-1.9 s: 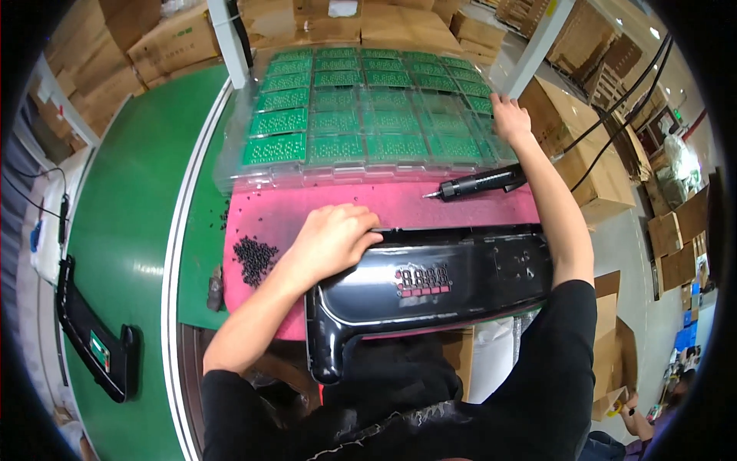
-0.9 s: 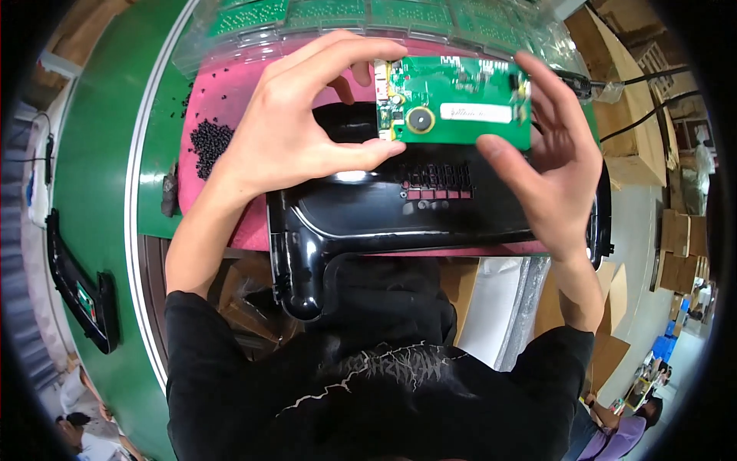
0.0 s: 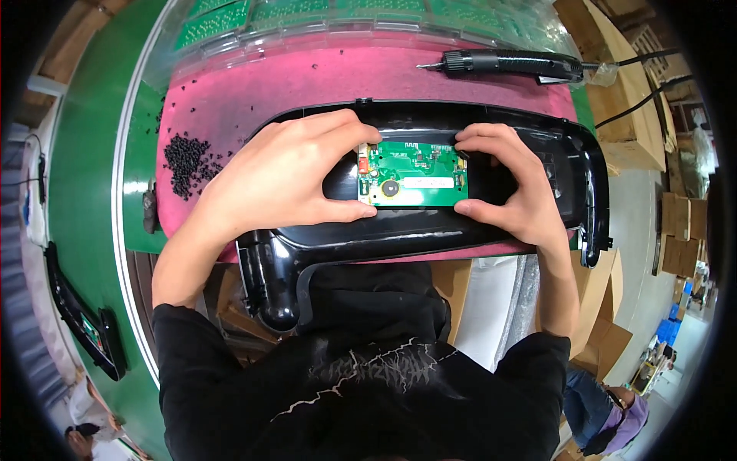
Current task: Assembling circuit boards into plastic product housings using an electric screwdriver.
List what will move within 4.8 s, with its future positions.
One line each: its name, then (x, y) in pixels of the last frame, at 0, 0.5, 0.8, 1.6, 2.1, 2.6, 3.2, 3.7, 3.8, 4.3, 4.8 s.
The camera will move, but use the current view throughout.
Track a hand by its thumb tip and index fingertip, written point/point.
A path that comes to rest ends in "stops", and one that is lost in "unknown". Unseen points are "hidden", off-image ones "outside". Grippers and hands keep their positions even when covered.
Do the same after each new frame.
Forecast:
green circuit board: (413, 175) (406, 178) (417, 173) (423, 158) stops
black electric screwdriver: (509, 65) (509, 65) (509, 65) (512, 63) (505, 22) (504, 96) (518, 125) (519, 99) (523, 79) (535, 94) (518, 74)
left hand: (358, 207)/(371, 138) (343, 204)/(361, 140) (345, 198)/(352, 136) (236, 151)/(233, 125) (239, 123)/(247, 113) (357, 110)/(370, 95) (373, 124)/(383, 113) (381, 113)/(380, 110) (382, 104)/(378, 98) (377, 148)/(379, 135) (368, 143)/(367, 132)
right hand: (464, 208)/(465, 148) (457, 200)/(453, 142) (454, 195)/(449, 137) (563, 66)/(562, 50) outside (672, 117)/(595, 31) (678, 275)/(659, 137) (670, 207)/(628, 88) (665, 145)/(585, 38) (584, 76)/(523, 42) (543, 44)/(491, 37)

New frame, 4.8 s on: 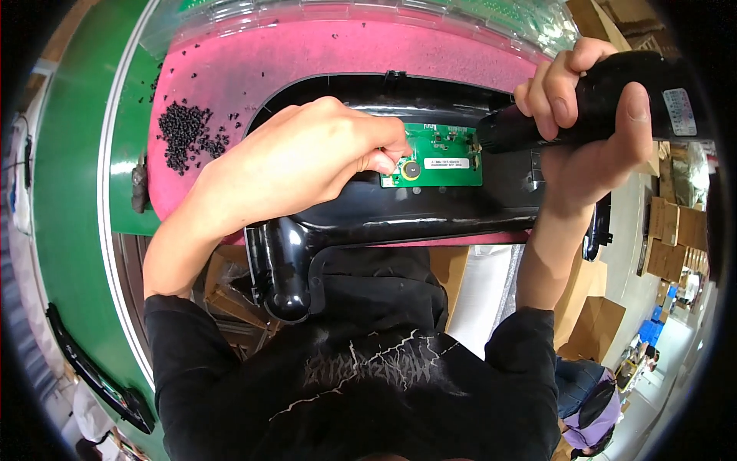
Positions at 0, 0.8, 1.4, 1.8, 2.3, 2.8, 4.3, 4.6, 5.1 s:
black electric screwdriver: (593, 111) (576, 232) (553, 155) (550, 136) (532, 110) (519, 71) (559, 222) (539, 211) (533, 212)
left hand: (375, 160)/(373, 149) (376, 179)/(380, 160) (355, 154)/(351, 126) (350, 134)/(351, 114) (336, 129)/(336, 107) (336, 144)/(330, 129) (353, 155)/(363, 140) (359, 153)/(337, 142) (351, 181)/(336, 160)

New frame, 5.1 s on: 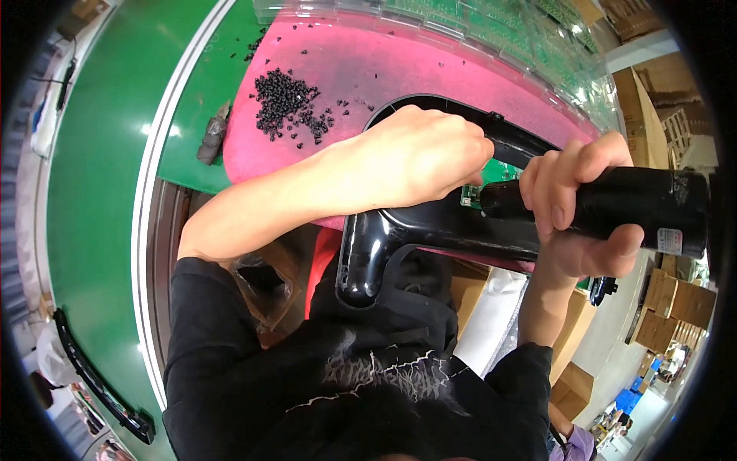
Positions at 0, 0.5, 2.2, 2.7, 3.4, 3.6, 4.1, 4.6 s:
black plastic housing: (484, 202) (484, 202) (497, 200) (526, 217) (85, 30) (82, 82) (91, 118) (65, 227)
green circuit board: (493, 180) (493, 180) (507, 194) (500, 201) hidden hidden hidden hidden
black electric screwdriver: (593, 205) (614, 248) (611, 178) (604, 156) stops
white foam sheet: (488, 318) (488, 318) (488, 318) (488, 318) (488, 318) (488, 318) (496, 320) (513, 352)
left hand: (469, 181)/(464, 162) (487, 205)/(487, 181) (466, 134)/(474, 105) (427, 121)/(436, 110) (34, 128)/(51, 104) (36, 148)/(52, 133) (56, 117)/(61, 107) (179, 9)/outside
right hand: (648, 243)/(581, 161) (683, 328)/(672, 233) (662, 181)/(642, 161) (612, 313)/(624, 323) (490, 305)/(505, 311) (504, 305)/(518, 309) (448, 274)/(456, 270) (542, 362)/(542, 357)

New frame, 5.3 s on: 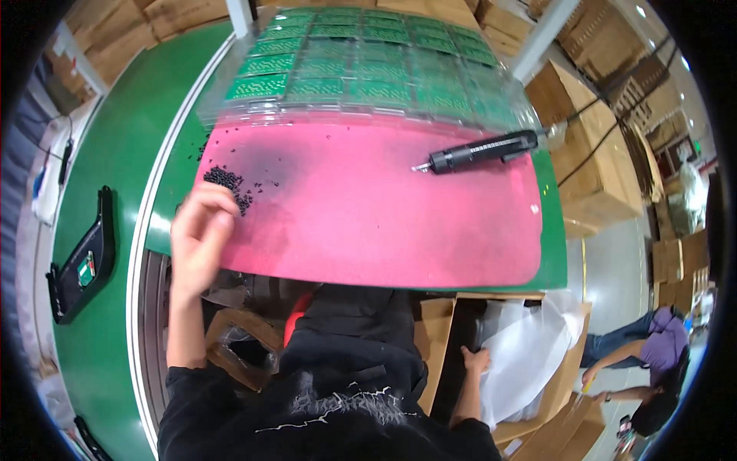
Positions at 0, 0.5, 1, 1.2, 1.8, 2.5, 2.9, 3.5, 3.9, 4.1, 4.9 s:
black plastic housing: (458, 357) (460, 355) (465, 360) (469, 364) (560, 380) (394, 239) (395, 240) (387, 238) (373, 240) stops
green circuit board: (256, 86) (256, 86) (256, 86) (256, 86) (256, 86) (256, 86) (256, 86) (259, 80) (314, 59) (356, 119) (360, 255)
left hand: (229, 218)/(231, 212) (430, 392)/(433, 394) (429, 359)/(431, 365) (429, 358)/(433, 366) (440, 397)/(478, 376) (307, 190)/(305, 166) (357, 191)/(353, 175) (348, 183)/(339, 170) (329, 182)/(339, 121) (306, 212)/(353, 128) (300, 244)/(337, 199)
right hand: (460, 351)/(484, 350) (445, 369)/(467, 366) (458, 376)/(464, 370) (471, 387)/(474, 378) (657, 398)/(653, 384) (474, 289)/(465, 266) (395, 109)/(388, 83) (266, 64)/(267, 54) (328, 47)/(318, 38) (365, 109)/(353, 95) (409, 246)/(402, 240)

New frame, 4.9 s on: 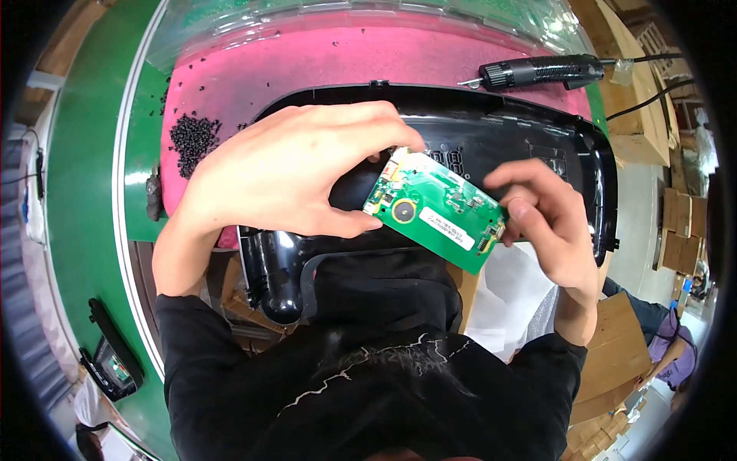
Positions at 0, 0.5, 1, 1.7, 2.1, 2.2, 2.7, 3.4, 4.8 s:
black electric screwdriver: (539, 73) (539, 73) (539, 73) (539, 73) (539, 73) (535, 73) outside (559, 95) (504, 29)
green circuit board: (435, 209) (418, 166) (410, 165) (425, 167) (425, 150) stops
left hand: (361, 210)/(415, 143) (355, 195)/(373, 127) (348, 193)/(363, 129) (361, 181)/(364, 111) (255, 127)/(250, 99) (256, 127)/(255, 102) (265, 71)/(269, 61) (395, 108)/(407, 99) (388, 144)/(392, 134)
right hand: (507, 206)/(495, 195) (470, 200)/(477, 137) (462, 197)/(467, 136) (479, 202)/(494, 110) (592, 79)/(600, 59) (588, 66)/(588, 52) (603, 21)/(568, 2) unknown

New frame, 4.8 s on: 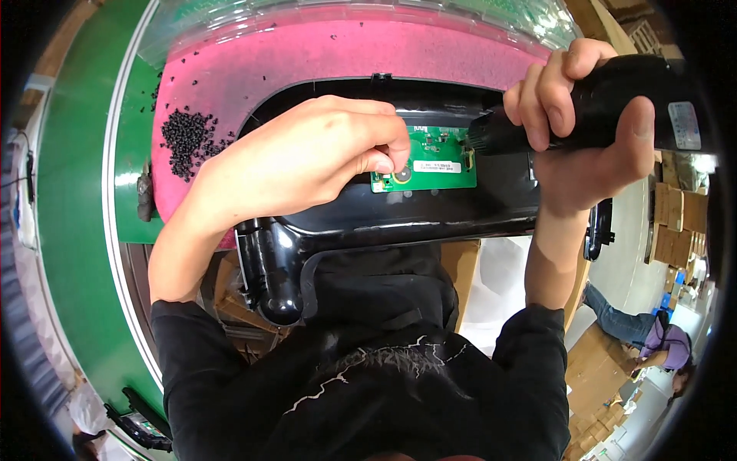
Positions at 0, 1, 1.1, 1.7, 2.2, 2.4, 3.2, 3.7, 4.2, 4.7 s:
black electric screwdriver: (587, 113) (572, 213) (564, 200) (559, 208) (532, 172) (404, 190) (187, 376) (566, 261) (592, 271) (586, 245)
left hand: (389, 166)/(391, 154) (392, 148)/(393, 131) (392, 143)/(392, 124) (387, 148)/(395, 127) (379, 120)/(378, 105) (378, 103)/(355, 92) (365, 125)/(361, 107) (394, 168)/(400, 144) (259, 70)/(259, 44) (201, 125)/(199, 112)

